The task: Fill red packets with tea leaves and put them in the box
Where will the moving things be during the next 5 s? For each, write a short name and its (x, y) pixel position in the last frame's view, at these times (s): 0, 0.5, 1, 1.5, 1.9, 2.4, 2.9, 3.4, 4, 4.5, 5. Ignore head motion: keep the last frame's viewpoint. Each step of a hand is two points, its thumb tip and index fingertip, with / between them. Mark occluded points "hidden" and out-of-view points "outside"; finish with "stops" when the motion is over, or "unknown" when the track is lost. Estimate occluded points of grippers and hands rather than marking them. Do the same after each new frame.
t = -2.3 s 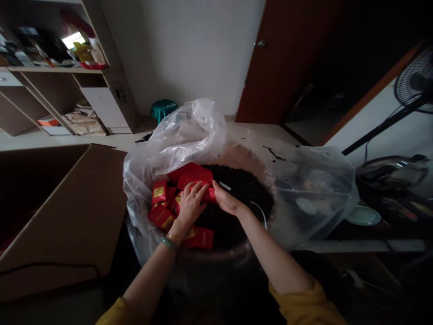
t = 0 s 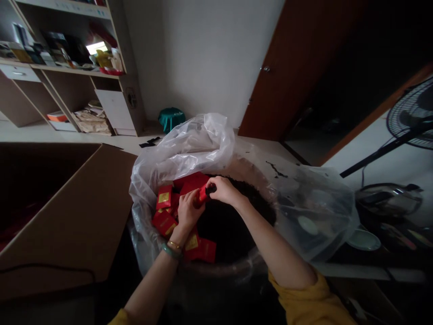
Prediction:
right hand: (212, 194)/(206, 190) (210, 183)/(204, 177) (207, 190)/(202, 176) (203, 191)/(208, 196) (204, 193)/(204, 197) (204, 232)/(195, 220) (206, 224)/(200, 221) (218, 189)/(216, 185) (215, 188)/(211, 185) (205, 191)/(204, 190) (213, 188)/(213, 184)

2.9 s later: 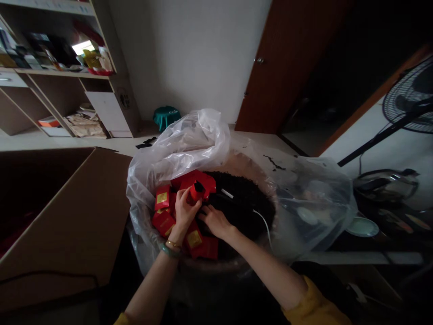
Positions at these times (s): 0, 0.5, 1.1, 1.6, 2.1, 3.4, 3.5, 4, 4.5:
right hand: (206, 222)/(199, 219) (215, 187)/(212, 182) (212, 186)/(208, 183) (202, 189)/(201, 188) (210, 186)/(210, 182) (212, 216)/(210, 199) (209, 218)/(206, 203) (217, 201)/(212, 196) (207, 189)/(199, 183)

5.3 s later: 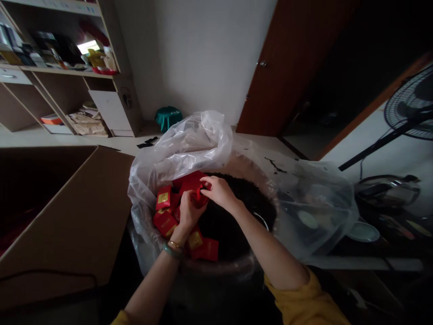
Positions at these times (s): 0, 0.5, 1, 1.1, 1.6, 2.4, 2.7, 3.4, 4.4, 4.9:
red tea packet with gold label: (200, 196) (194, 195) (204, 193) (204, 196) (209, 205) (204, 204) (203, 203) (203, 208) stops
black handheld heat sealer with white cord: hidden hidden hidden hidden hidden (229, 198) (227, 187) (211, 196) stops
left hand: (204, 201)/(196, 194) (202, 200)/(190, 191) (209, 203)/(204, 196) (211, 206)/(205, 197) (214, 213)/(210, 201) (210, 206)/(208, 204) (210, 206)/(208, 204) (212, 208)/(209, 206) stops
right hand: (202, 190)/(198, 183) (204, 197)/(203, 188) (212, 186)/(209, 180) (211, 186)/(210, 184) (203, 191)/(203, 194) (229, 205)/(230, 195) (226, 197)/(225, 184) (211, 202)/(206, 195) stops

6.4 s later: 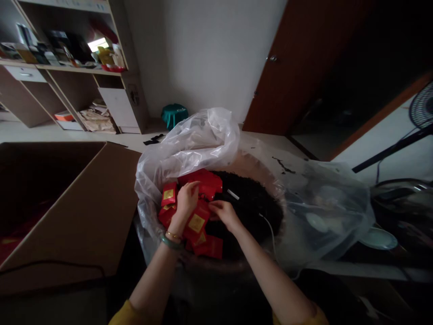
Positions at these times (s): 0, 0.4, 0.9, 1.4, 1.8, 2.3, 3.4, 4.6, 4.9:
red tea packet with gold label: hidden hidden (202, 187) (205, 188) (208, 191) (202, 191) (219, 189) (219, 200) (218, 202)
left hand: (198, 188)/(202, 184) (188, 189)/(193, 182) (190, 184)/(193, 183) (202, 181)/(198, 182) (207, 187)/(206, 189) (197, 184)/(196, 181) unknown
right hand: (206, 205)/(207, 206) (205, 204)/(204, 200) (214, 190)/(212, 184) (208, 193)/(208, 193) (207, 195)/(210, 192) (214, 184)/(214, 173) (231, 184)/(234, 189) (221, 192)/(211, 197) (222, 190)/(211, 201)

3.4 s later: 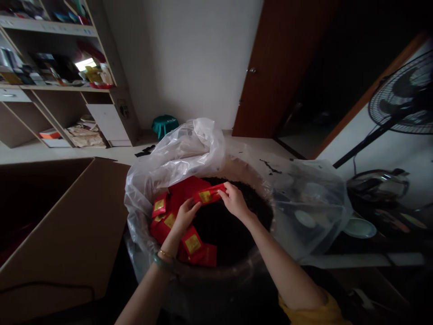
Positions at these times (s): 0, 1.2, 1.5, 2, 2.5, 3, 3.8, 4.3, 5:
red tea packet with gold label: (208, 195) (209, 207) (208, 208) (195, 200) (191, 200) (193, 200) (196, 201) stops
right hand: (220, 190)/(222, 194) (209, 198)/(201, 204) (210, 196)/(201, 208) (216, 233)/(210, 206) (210, 237)/(201, 223) (219, 224)/(210, 216) (200, 195)/(197, 191) (204, 196)/(198, 188) (203, 195)/(198, 197)

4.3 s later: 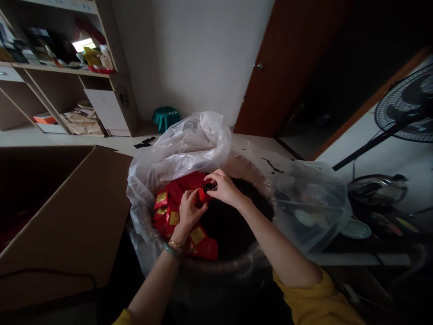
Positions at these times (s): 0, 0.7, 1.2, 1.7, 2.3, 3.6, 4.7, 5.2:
right hand: (209, 191)/(203, 182) (208, 190)/(203, 192) (201, 195)/(207, 202) (210, 186)/(208, 191) (207, 216)/(200, 215) (212, 204)/(207, 203) (215, 188)/(211, 185) (202, 189)/(196, 184)

